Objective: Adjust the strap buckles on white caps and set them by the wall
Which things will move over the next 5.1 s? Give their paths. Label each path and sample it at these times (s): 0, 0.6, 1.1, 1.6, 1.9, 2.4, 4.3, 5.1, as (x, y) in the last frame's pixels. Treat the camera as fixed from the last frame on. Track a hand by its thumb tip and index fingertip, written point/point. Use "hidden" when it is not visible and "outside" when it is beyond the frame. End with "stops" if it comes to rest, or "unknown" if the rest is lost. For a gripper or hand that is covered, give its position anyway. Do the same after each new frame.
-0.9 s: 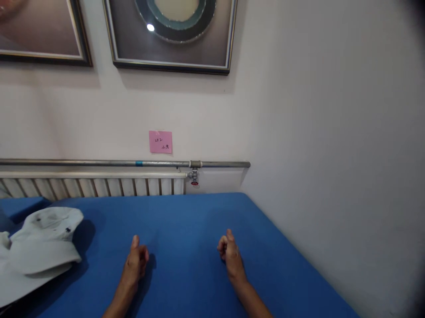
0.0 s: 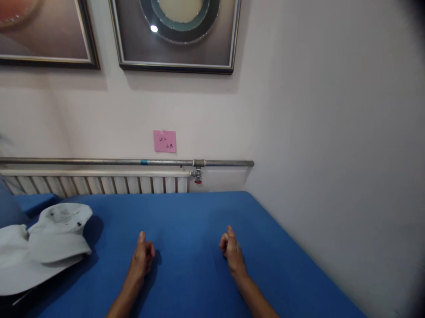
white cap with brass buckle: (61, 231) (61, 231) (52, 230) (59, 229) (145, 213) (194, 243) (164, 274) (172, 285)
left hand: (143, 231)/(151, 255) (141, 230)/(144, 243) (66, 251)/(71, 256) (75, 244)/(77, 251) (135, 243)/(137, 245) (155, 254)/(157, 249) unknown
right hand: (229, 226)/(223, 246) (214, 242)/(213, 243) (208, 248)/(206, 249) (208, 249)/(207, 251) (214, 250)/(213, 249) (238, 248)/(236, 240) outside (192, 305)/(195, 304)

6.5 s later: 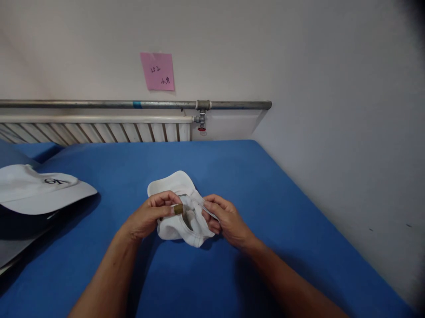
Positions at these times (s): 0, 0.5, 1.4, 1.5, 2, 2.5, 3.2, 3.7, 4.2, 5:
left hand: (180, 209)/(179, 205) (178, 209)/(180, 205) (182, 212)/(184, 209) (183, 214)/(184, 210) (186, 212)/(185, 211) (186, 211)/(186, 209) (184, 224)/(186, 213) (187, 224)/(185, 214) (188, 213)/(186, 213) (181, 209)/(182, 209)
right hand: (203, 203)/(200, 207) (197, 210)/(195, 213) (194, 214)/(199, 218) (194, 216)/(198, 219) (192, 218)/(195, 224) (190, 219)/(194, 224) (190, 219)/(194, 224) (194, 217)/(197, 223) (197, 209)/(200, 216) (195, 211)/(196, 219)

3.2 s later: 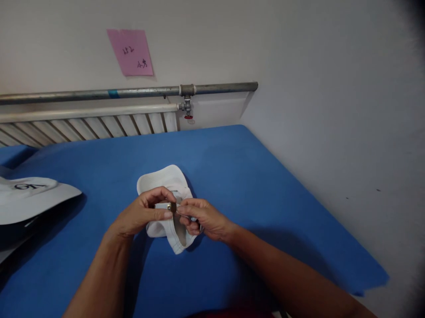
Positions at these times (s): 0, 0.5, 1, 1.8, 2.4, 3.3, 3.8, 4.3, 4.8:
left hand: (171, 214)/(173, 203) (174, 214)/(172, 205) (174, 204)/(173, 204) (166, 200)/(169, 200) (168, 202)/(171, 200) (172, 200)/(171, 198) (169, 207)/(172, 198) (172, 208)/(174, 197) (175, 202)/(175, 194)
right hand: (176, 209)/(183, 213) (180, 206)/(185, 212) (183, 198)/(188, 205) (181, 200)/(184, 208) (178, 203)/(181, 210) (176, 204)/(182, 212) (177, 203)/(182, 212) (179, 202)/(184, 210) (180, 200)/(184, 208)

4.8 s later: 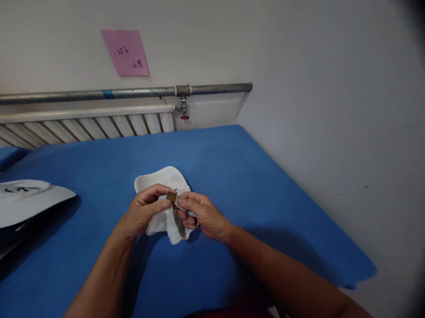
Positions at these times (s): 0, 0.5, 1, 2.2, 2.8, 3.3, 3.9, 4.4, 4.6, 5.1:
left hand: (171, 202)/(171, 194) (174, 201)/(175, 193) (172, 200)/(174, 193) (173, 213)/(174, 205) (160, 206)/(169, 202) (161, 211)/(168, 206) (175, 217)/(176, 212) (178, 212)/(175, 212) (179, 213)/(175, 214) (176, 211)/(173, 207)
right hand: (176, 200)/(180, 208) (177, 198)/(180, 206) (176, 207)/(179, 209) (183, 211)/(184, 214) (189, 207)/(190, 209) (187, 210)/(188, 210) (186, 214)/(186, 209) (186, 216)/(187, 208) (185, 218)/(186, 211) (178, 220)/(178, 209)

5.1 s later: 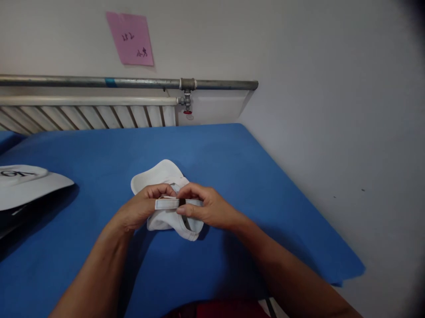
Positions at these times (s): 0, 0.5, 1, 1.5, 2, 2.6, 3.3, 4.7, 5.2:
left hand: (177, 203)/(174, 199) (174, 203)/(175, 202) (173, 199)/(173, 202) (172, 200)/(171, 203) (167, 205)/(172, 205) (171, 209)/(171, 211) (174, 197)/(181, 189) (180, 196)/(177, 187) (182, 197)/(179, 187)
right hand: (179, 212)/(179, 201) (178, 211)/(183, 212) (177, 212)/(186, 211) (175, 212)/(184, 214) (184, 201)/(192, 204) (182, 209)/(178, 207) (184, 208)/(190, 209) (187, 204)/(187, 208) (187, 201)/(188, 207)

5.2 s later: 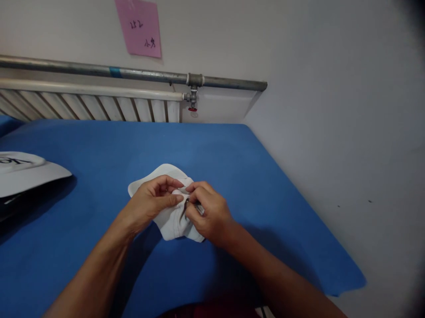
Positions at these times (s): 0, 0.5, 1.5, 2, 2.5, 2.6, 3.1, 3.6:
white cap with brass buckle: (171, 204) (171, 205) (216, 212) (244, 222) (258, 225) (262, 229) (281, 233) (277, 231)
left hand: (185, 197)/(182, 186) (184, 203)/(182, 191) (221, 194)/(211, 186) (241, 203)/(238, 196) (262, 214)/(249, 209) (267, 209)/(253, 211) (286, 211)/(268, 211) (283, 212)/(267, 208)
right hand: (191, 201)/(191, 208) (189, 202)/(189, 208) (225, 191)/(231, 198) (254, 204)/(249, 203) (266, 209)/(264, 209) (272, 211)/(270, 211) (290, 212)/(285, 214) (292, 210)/(287, 214)

